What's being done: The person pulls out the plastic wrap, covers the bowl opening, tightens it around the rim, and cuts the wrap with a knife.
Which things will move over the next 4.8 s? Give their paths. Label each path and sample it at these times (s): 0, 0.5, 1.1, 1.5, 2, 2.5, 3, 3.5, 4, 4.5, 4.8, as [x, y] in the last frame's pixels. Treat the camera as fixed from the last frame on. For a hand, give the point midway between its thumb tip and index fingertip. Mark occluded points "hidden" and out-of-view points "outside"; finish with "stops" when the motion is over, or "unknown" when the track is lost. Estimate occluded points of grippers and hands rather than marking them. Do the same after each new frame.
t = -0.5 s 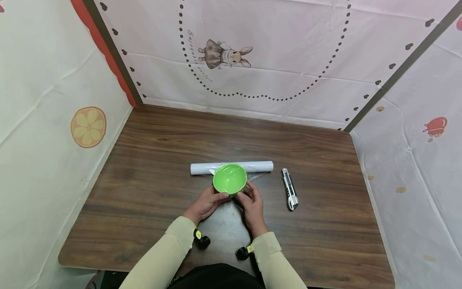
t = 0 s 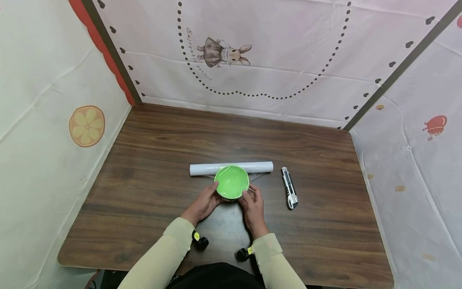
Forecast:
green bowl: [232, 182] [232, 185] [232, 186] [231, 185] [231, 185] [229, 188] stops
left hand: [214, 180] [211, 180] [210, 183] [209, 183] [209, 184] [208, 185] [207, 186] [208, 189] [208, 190] [207, 188] [205, 185]

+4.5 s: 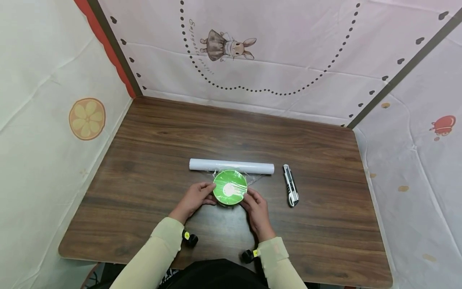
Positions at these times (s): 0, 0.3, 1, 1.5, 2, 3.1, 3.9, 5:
left hand: [208, 184] [206, 181] [197, 171] [203, 177] [205, 180] [205, 181] [203, 182] [200, 182]
right hand: [235, 189] [237, 188] [250, 175] [237, 156] [225, 158] stops

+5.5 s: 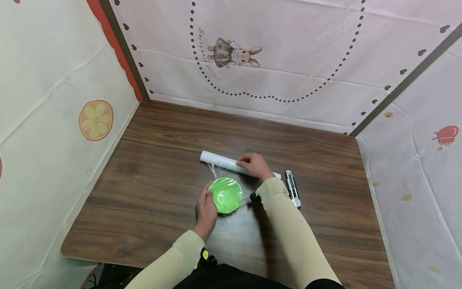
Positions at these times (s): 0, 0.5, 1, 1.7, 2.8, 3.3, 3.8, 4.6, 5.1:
green bowl: [225, 195] [225, 194] [224, 194] [222, 192] [221, 188] [220, 186] [220, 184] [222, 181] [222, 180]
white roll of plastic wrap: [240, 167] [242, 167] [244, 168] [245, 169] [251, 173] [255, 178] [257, 182] [262, 184] [263, 185]
left hand: [203, 184] [203, 183] [202, 182] [201, 179] [203, 173] [205, 170] [206, 167] [209, 165] [211, 164]
right hand: [227, 162] [230, 162] [232, 161] [233, 163] [239, 167] [244, 172] [246, 173] [252, 175] [254, 176]

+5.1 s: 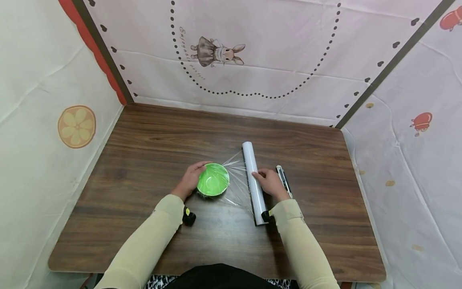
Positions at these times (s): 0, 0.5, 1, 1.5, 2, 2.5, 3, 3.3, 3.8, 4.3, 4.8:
right hand: [245, 174] [246, 172] [241, 169] [242, 170] [242, 170] [242, 170] [243, 170] [243, 170] [244, 172] [259, 172] [276, 176]

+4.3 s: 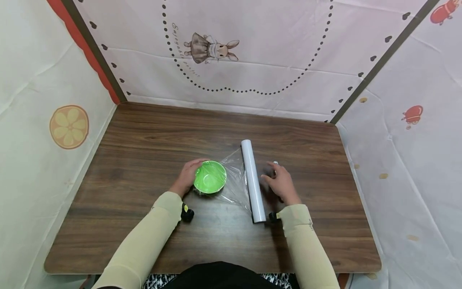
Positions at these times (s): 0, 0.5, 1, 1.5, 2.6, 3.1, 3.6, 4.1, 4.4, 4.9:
right hand: [255, 168] [272, 172] [269, 176] [270, 178] [272, 176] [271, 174] stops

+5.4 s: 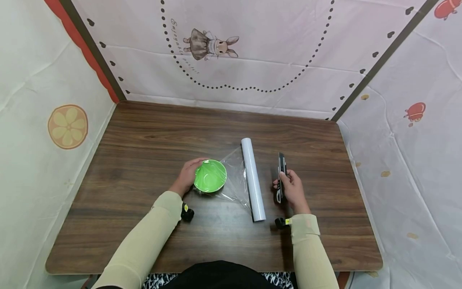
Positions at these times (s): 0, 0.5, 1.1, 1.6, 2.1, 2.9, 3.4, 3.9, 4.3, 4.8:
black and silver utility knife: [281, 180] [282, 183] [283, 181] [285, 183] [284, 183] [283, 181] [282, 178] [274, 170] [265, 164] [257, 161]
left hand: [197, 160] [197, 160] [195, 156] [197, 160] [197, 160] [188, 152] [198, 148] [211, 138] [219, 137] [223, 143]
right hand: [271, 172] [273, 175] [272, 169] [275, 172] [273, 172] [271, 170] [270, 167] [262, 159] [252, 154] [243, 153]

